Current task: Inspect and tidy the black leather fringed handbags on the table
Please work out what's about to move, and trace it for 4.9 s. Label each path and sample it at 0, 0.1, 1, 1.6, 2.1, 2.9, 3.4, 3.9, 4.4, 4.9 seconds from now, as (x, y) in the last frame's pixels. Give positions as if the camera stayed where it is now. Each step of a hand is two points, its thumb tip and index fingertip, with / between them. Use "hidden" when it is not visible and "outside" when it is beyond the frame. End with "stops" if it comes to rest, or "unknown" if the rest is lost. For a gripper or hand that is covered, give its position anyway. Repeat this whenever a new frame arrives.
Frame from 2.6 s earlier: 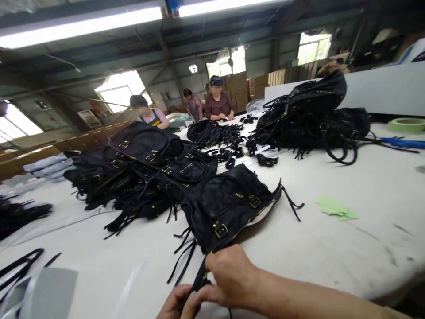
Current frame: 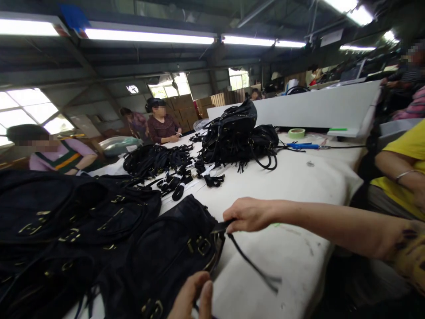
black leather fringed handbag: (166, 257) (182, 247) (185, 246) (163, 271) (169, 276) (166, 281) (162, 291) (158, 285) (158, 283) (161, 282)
right hand: (229, 237)/(232, 235) (233, 255)/(237, 253) (236, 232)/(240, 237) (223, 202)/(225, 205) (232, 245)/(233, 241) (222, 232)/(223, 228) (223, 230)/(220, 225) (202, 312)/(199, 315) (211, 294)/(203, 299) (213, 295)/(215, 293)

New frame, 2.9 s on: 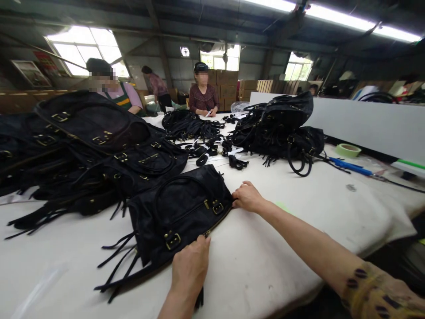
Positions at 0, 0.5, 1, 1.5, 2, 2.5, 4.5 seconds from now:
black leather fringed handbag: (181, 217) (177, 221) (176, 215) (176, 214) (178, 215) (177, 214) outside
left hand: (207, 239)/(203, 248) (199, 253)/(199, 263) (185, 239)/(190, 223) stops
right hand: (233, 204)/(236, 202) (235, 203)/(234, 198) (204, 249)/(201, 250) (215, 242)/(207, 242) (214, 243)/(215, 243) (213, 247)/(213, 247) (19, 101)/(17, 102)

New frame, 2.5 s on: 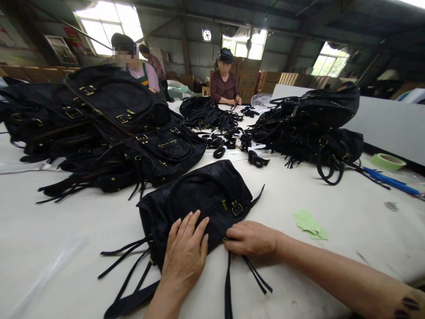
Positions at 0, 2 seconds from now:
black leather fringed handbag: (195, 206) outside
right hand: (230, 247)/(230, 246) (51, 64)/(49, 65)

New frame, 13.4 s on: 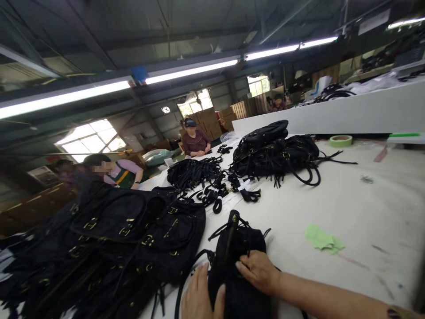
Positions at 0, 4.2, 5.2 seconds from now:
black leather fringed handbag: (238, 264) outside outside
right hand: (237, 263)/(243, 270) (217, 259)/(201, 265) (209, 266)/(203, 266)

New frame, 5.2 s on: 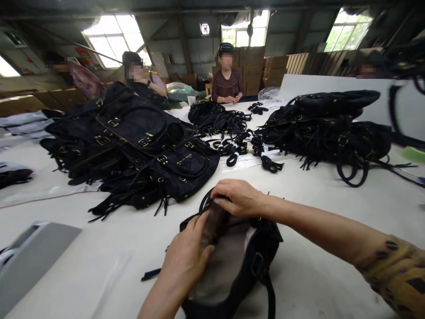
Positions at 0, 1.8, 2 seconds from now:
black leather fringed handbag: (229, 257) hidden (222, 262)

